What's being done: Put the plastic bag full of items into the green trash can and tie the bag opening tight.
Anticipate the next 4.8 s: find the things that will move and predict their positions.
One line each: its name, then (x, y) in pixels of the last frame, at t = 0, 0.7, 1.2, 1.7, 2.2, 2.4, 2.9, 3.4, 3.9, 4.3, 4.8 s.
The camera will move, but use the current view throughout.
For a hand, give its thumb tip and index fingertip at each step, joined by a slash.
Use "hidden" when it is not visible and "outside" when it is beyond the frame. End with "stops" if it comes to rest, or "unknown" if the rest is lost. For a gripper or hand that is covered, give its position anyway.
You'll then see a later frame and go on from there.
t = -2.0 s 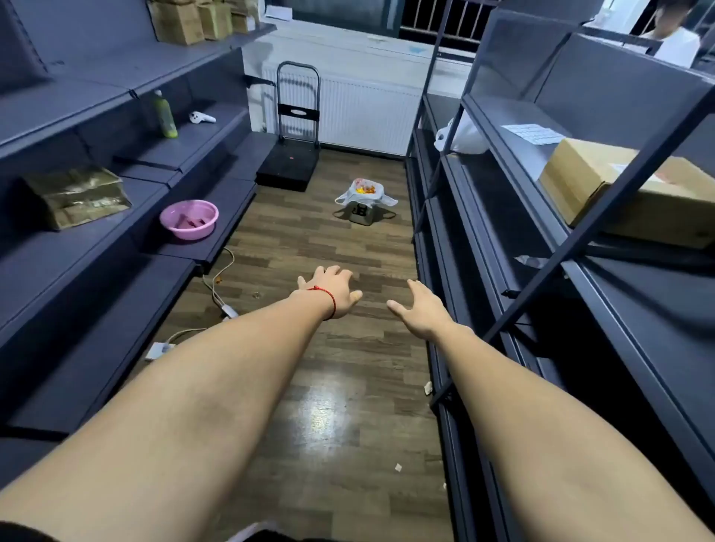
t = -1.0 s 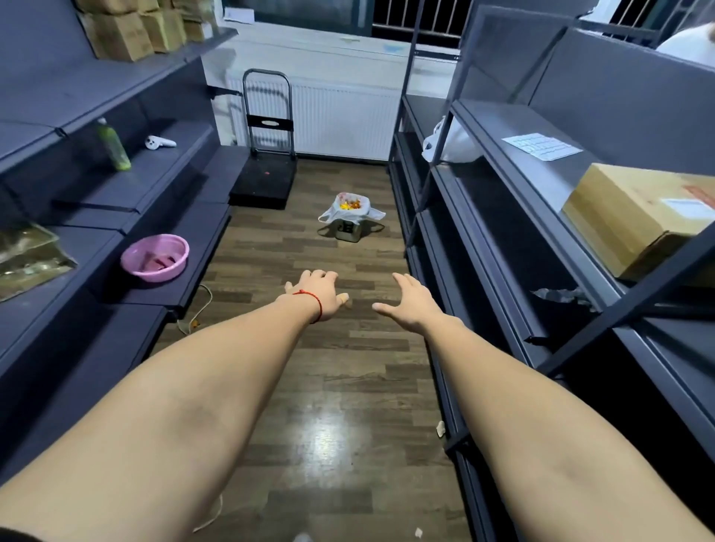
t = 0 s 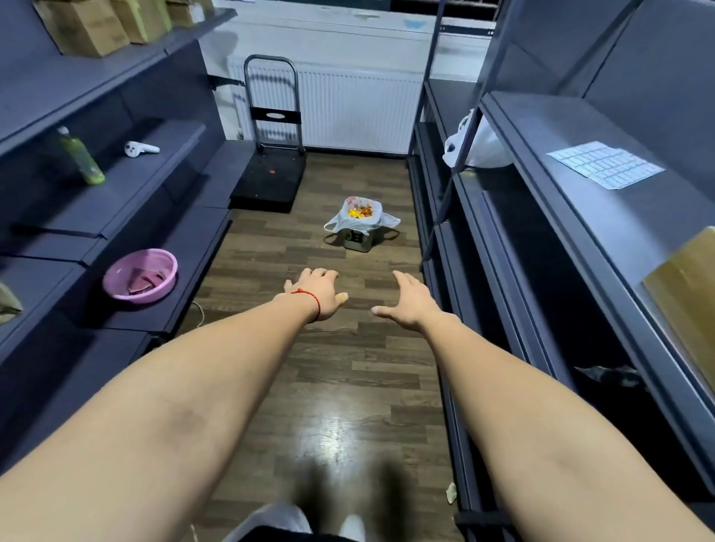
left hand: (346, 292)/(334, 273) (340, 217)/(333, 208) (340, 187)/(334, 183) (363, 156)/(356, 153) (365, 138)/(359, 135) (362, 129)/(356, 127) (354, 124)/(352, 123) (351, 155)/(348, 149) (342, 201)/(339, 193) (334, 220)/(332, 210) (321, 224)/(324, 212)
right hand: (372, 308)/(397, 269) (358, 223)/(380, 205) (358, 191)/(377, 182) (380, 160)/(393, 156) (380, 142)/(391, 138) (376, 134)/(387, 130) (370, 125)/(380, 124) (380, 152)/(386, 147) (386, 199)/(388, 192) (387, 218)/(387, 213) (397, 225)/(397, 220)

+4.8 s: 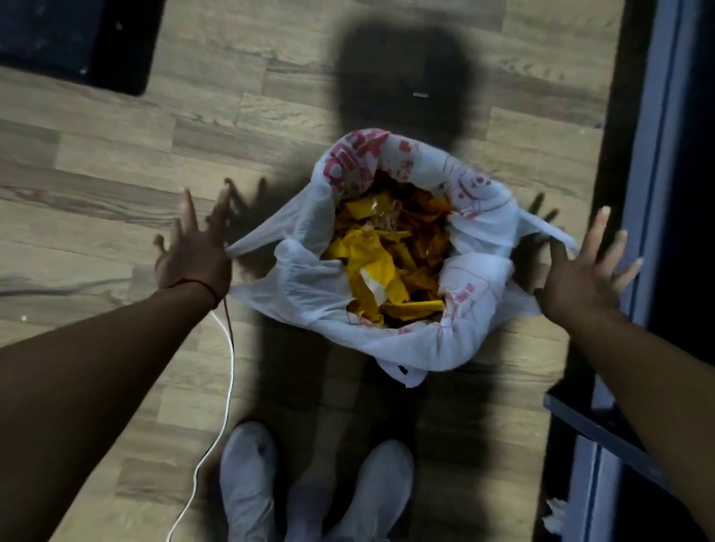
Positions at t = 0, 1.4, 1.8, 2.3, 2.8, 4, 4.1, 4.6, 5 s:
white plastic bag filled with yellow scraps: (391, 257) (515, 274) (571, 266) hidden hidden (475, 273) (448, 265) (422, 270) (434, 264)
left hand: (219, 250)/(228, 190) (201, 60)/outside (393, 264)/outside unknown
right hand: (543, 278)/(551, 243) (700, 234)/outside (626, 290)/(579, 204) unknown

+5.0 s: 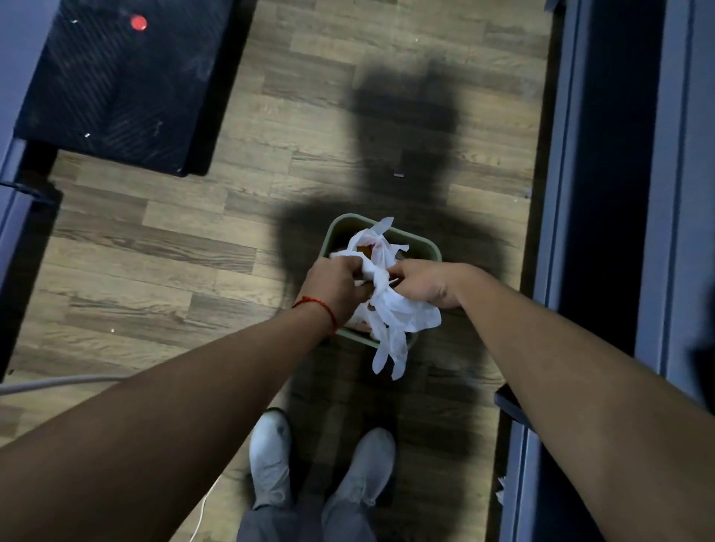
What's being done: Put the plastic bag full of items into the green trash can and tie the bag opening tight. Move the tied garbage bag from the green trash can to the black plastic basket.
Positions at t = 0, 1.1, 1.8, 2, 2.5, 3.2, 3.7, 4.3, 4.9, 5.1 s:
white plastic bag filled with yellow scraps: (383, 297) (370, 288) (371, 288) (369, 290) (371, 288) (372, 297) (403, 346) hidden hidden hidden
left hand: (374, 280)/(374, 277) (241, 309)/(252, 282) (305, 280)/(299, 281) (345, 285)/(338, 290) (375, 293)/(371, 276) (344, 269)/(336, 237) (256, 267)/(234, 215) unknown
right hand: (371, 305)/(364, 290) (480, 285)/(494, 266) (420, 295)/(421, 295) (389, 295)/(375, 306) (373, 292)/(386, 272) (406, 270)/(424, 199) (487, 237)/outside unknown

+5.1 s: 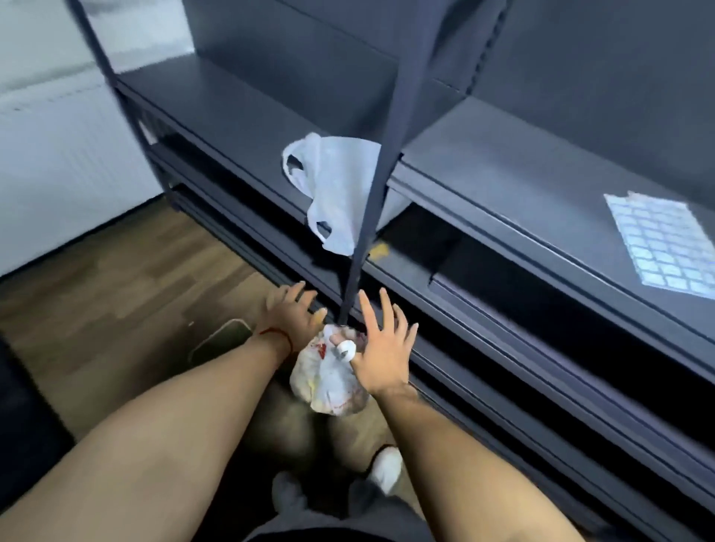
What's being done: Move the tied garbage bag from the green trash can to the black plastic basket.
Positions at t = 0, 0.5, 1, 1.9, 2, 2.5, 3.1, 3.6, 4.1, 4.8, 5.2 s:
white plastic bag filled with yellow scraps: (331, 373) (493, 455) outside outside outside outside outside outside hidden hidden outside
left hand: (327, 307)/(314, 296) (544, 404)/(531, 377) outside outside outside outside unknown
right hand: (350, 340)/(366, 292) (596, 434)/(630, 412) outside outside outside unknown

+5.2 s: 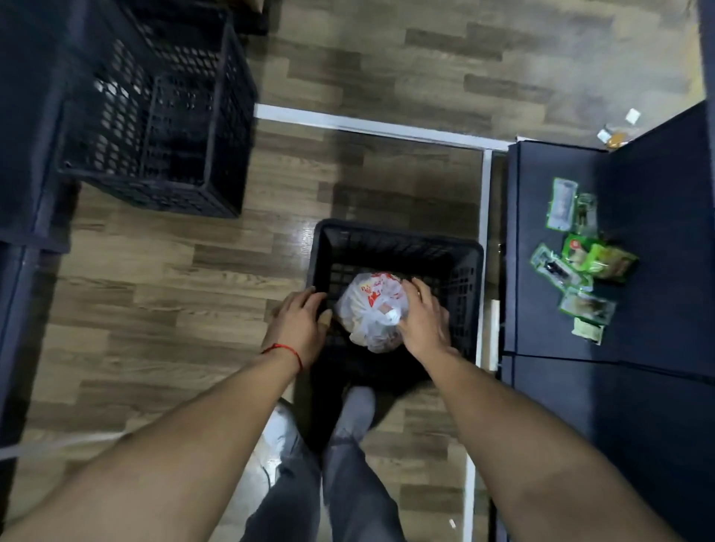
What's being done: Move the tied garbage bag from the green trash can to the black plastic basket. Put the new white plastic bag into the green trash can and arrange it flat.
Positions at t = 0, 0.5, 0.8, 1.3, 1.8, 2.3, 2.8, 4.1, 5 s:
left hand: (326, 312)/(321, 295) (287, 319)/(281, 301) (116, 373)/(129, 324) outside unknown
right hand: (400, 322)/(406, 282) (399, 314)/(412, 275) (273, 300)/(324, 230) unknown

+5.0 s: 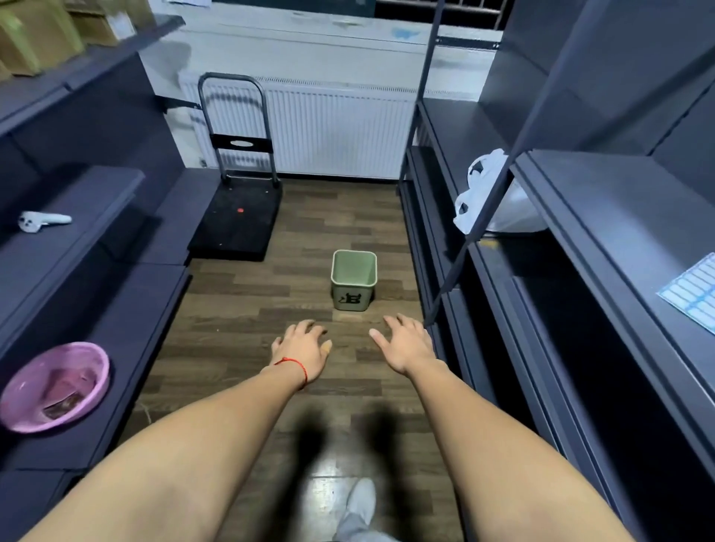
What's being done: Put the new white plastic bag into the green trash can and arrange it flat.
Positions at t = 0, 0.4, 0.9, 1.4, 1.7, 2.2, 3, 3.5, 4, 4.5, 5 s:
empty white plastic bag: (497, 199) (497, 199) (497, 199) (497, 199) (497, 199) (497, 199) (439, 153) (402, 149) (334, 175) (347, 222) (360, 229)
left hand: (329, 340)/(325, 330) (350, 282)/(344, 277) (348, 223)/(344, 219) (353, 192)/(351, 188) (378, 183)/(376, 178) (417, 180)/(415, 177) (361, 159)/(358, 153) (342, 160)/(339, 154) (331, 183)/(330, 178) (337, 229)/(335, 228) (345, 240)/(340, 238)
right hand: (373, 329)/(387, 316) (384, 286)/(394, 277) (369, 226)/(380, 222) (374, 194)/(384, 192) (394, 183)/(404, 182) (438, 196)/(449, 197) (377, 157)/(382, 159) (352, 152)/(357, 153) (347, 171)/(351, 171) (374, 215)/(374, 217) (390, 227)/(390, 228)

